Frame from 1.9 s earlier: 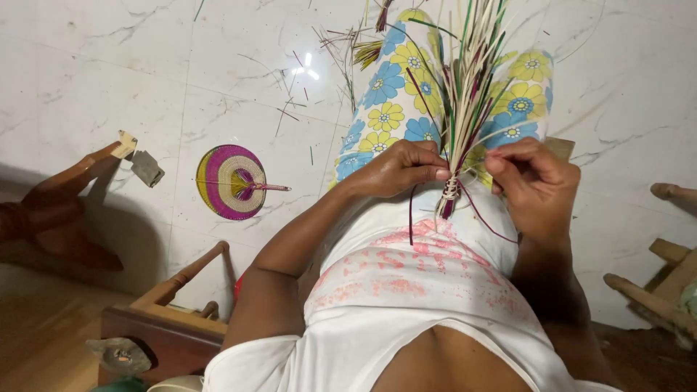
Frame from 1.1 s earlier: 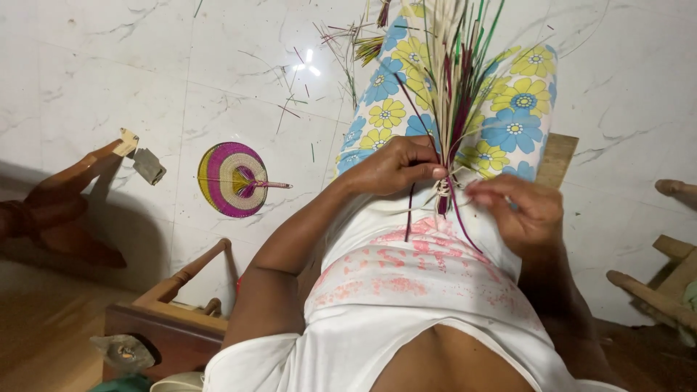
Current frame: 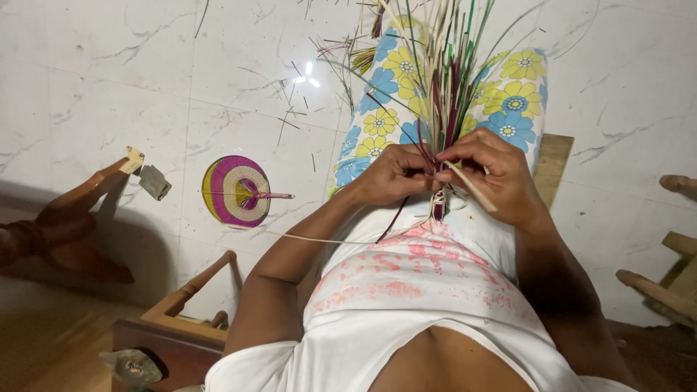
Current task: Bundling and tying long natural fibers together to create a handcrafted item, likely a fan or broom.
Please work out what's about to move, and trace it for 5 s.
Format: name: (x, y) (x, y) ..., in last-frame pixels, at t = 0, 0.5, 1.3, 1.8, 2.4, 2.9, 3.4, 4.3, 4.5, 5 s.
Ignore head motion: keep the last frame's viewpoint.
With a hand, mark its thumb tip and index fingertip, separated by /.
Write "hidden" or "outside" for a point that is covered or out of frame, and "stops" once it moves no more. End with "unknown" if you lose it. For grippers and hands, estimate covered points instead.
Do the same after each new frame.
bundle of green, purple and cream fibers: (444, 118) (446, 116) (441, 119) (433, 118) (450, 112) (458, 108) (458, 80) (472, 79) (468, 70) (443, 70)
left hand: (447, 187)/(439, 188) (445, 185)/(442, 186) (449, 186)/(436, 190) (445, 178)/(438, 186) (457, 187)/(446, 175) (457, 186)/(439, 169) (472, 145)/(461, 139) (468, 157)/(467, 147) (477, 145)/(471, 136) (466, 135)/(461, 137)
right hand: (438, 173)/(438, 156) (453, 159)/(457, 155) (458, 182)/(461, 186) (473, 165)/(471, 151) (419, 210)/(422, 177) (416, 211)/(459, 197) (440, 175)/(446, 171) (455, 176)/(449, 188) (461, 150)/(458, 153) (454, 151)/(462, 139)

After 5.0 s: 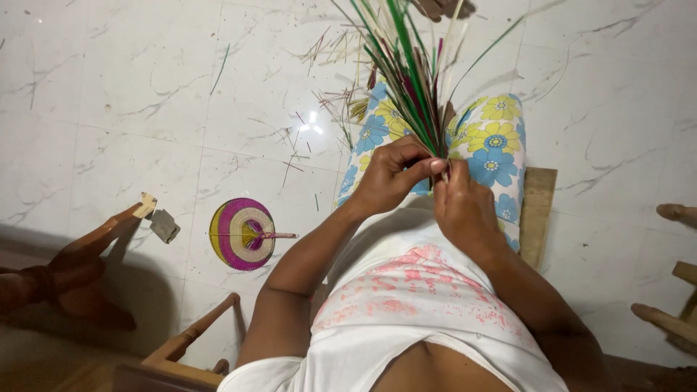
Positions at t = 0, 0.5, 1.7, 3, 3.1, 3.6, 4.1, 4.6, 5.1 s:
bundle of green, purple and cream fibers: (423, 112) (427, 123) (427, 144) (423, 148) (426, 148) (414, 149) (411, 140) (412, 140) (424, 147)
left hand: (444, 164)/(441, 166) (425, 169)/(422, 187) (428, 202)/(423, 207) (418, 198)/(418, 206) (423, 200)/(421, 208) (418, 198)/(412, 208) (414, 183)/(412, 192) (410, 186)/(417, 197) (420, 203)/(423, 213)
right hand: (439, 180)/(446, 169) (440, 190)/(422, 193) (450, 164)/(444, 168) (421, 209)/(420, 210) (426, 180)/(426, 185) (428, 184)/(442, 177) (415, 216)/(431, 193) (616, 167)/(591, 169) (448, 162)/(435, 152)

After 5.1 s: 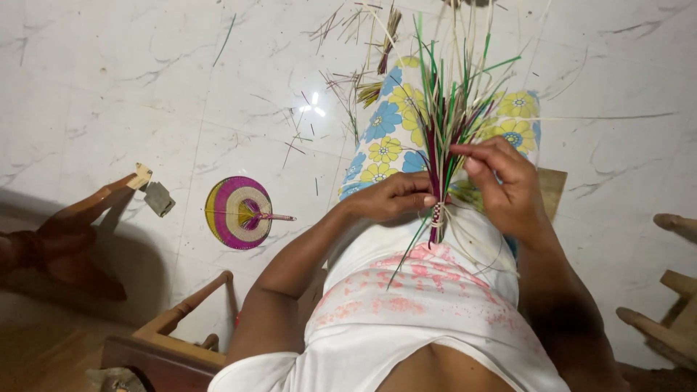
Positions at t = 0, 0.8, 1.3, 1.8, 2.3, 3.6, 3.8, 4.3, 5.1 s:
bundle of green, purple and cream fibers: (444, 142) (443, 146) (440, 151) (439, 153) (433, 154) (432, 155) (434, 155) (438, 148) (445, 125)
left hand: (435, 199)/(437, 210) (435, 203)/(434, 215) (430, 203)/(430, 211) (429, 199)/(437, 210) (433, 203)/(432, 215) (432, 201)/(432, 211) (434, 202)/(434, 212) (439, 202)/(428, 208) (446, 189)/(432, 194)
right hand: (469, 159)/(456, 148) (460, 168)/(469, 165) (495, 202)/(491, 189) (438, 191)/(437, 182) (433, 237)/(428, 239) (451, 219)/(443, 221) (439, 226)/(441, 229) (528, 166)/(510, 179) (415, 196)/(417, 193)

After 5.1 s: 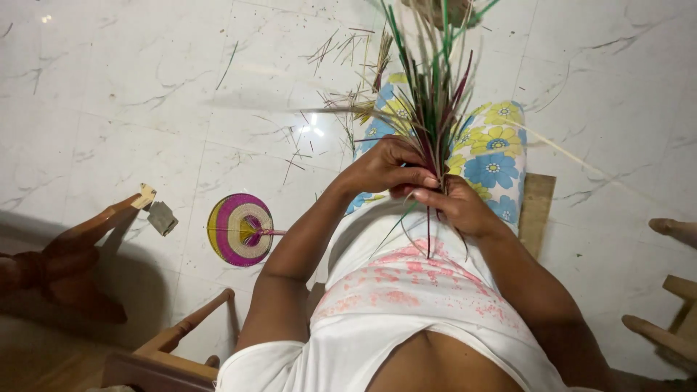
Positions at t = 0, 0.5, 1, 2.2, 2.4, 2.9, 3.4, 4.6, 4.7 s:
bundle of green, purple and cream fibers: (432, 125) (423, 116) (423, 108) (440, 139) (439, 141) (439, 146) (437, 148) stops
left hand: (436, 183)/(424, 189) (431, 180)/(438, 183) (440, 166)/(438, 166) (440, 196)/(435, 197) (437, 197)/(433, 199) (432, 191)/(435, 198) (435, 192)/(434, 199) (442, 192)/(433, 202) (441, 195)/(432, 204)
right hand: (409, 193)/(410, 190) (456, 168)/(417, 187) (436, 174)/(425, 172) (456, 139)/(451, 144) (437, 160)/(447, 159) (463, 163)/(454, 163) (446, 172)/(448, 170) (438, 214)/(438, 213) (441, 205)/(439, 205)

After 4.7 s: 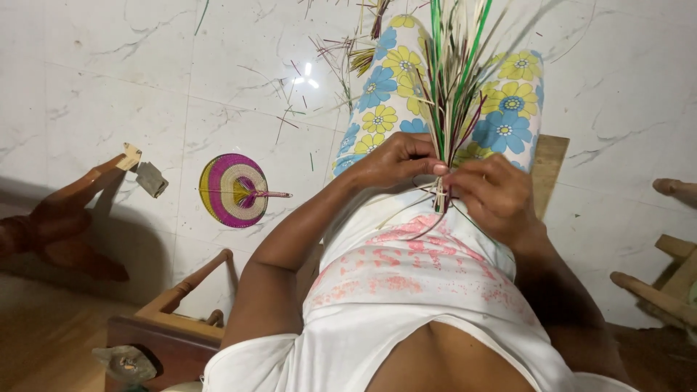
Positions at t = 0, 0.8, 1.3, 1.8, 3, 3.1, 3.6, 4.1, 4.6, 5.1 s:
bundle of green, purple and cream fibers: (448, 118) (444, 118) (443, 117) (440, 117) (420, 107) (421, 105) (430, 111) (438, 105) (446, 98) (429, 102)
left hand: (450, 169)/(439, 178) (443, 175)/(436, 180) (438, 175)/(433, 180) (443, 172)/(429, 179) (437, 169)/(436, 170) (435, 162)/(436, 163) (451, 177)/(451, 170) (461, 177)/(438, 160) (463, 152)/(455, 145) (457, 155)/(450, 163)
right hand: (449, 179)/(447, 179) (466, 127)/(453, 134) (440, 157)/(447, 152) (439, 227)/(438, 220) (427, 174)/(421, 163) (420, 180)/(426, 159) (440, 191)/(439, 187) (422, 189)/(449, 185) (442, 145)/(441, 154) (444, 168)/(453, 159)

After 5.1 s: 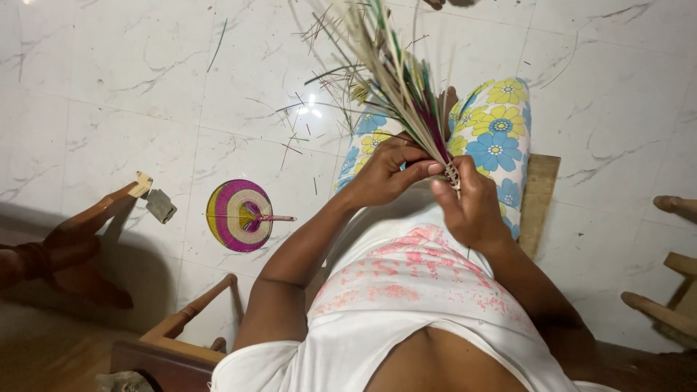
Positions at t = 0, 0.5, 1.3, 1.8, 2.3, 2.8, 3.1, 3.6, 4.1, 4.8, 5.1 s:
bundle of green, purple and cream fibers: (419, 122) (432, 109) (431, 130) (428, 127) (426, 128) (426, 129) (423, 130) (423, 132) (423, 134) (427, 129) (430, 123)
left hand: (445, 167)/(440, 175) (438, 161)/(442, 153) (426, 181)/(428, 182) (428, 179)/(424, 179) (417, 174)/(425, 176) (417, 174)/(424, 177) (416, 173)/(422, 176) (416, 174)/(422, 178) (422, 180)/(424, 183) stops
right hand: (436, 182)/(446, 174) (446, 168)/(443, 169) (483, 171)/(467, 159) (420, 145)/(425, 139) (434, 150)/(439, 158) (455, 149)/(457, 158) (434, 157)/(427, 162) (428, 184)/(438, 182) (412, 217)/(407, 217) (420, 202)/(434, 182) (430, 185)/(431, 185)

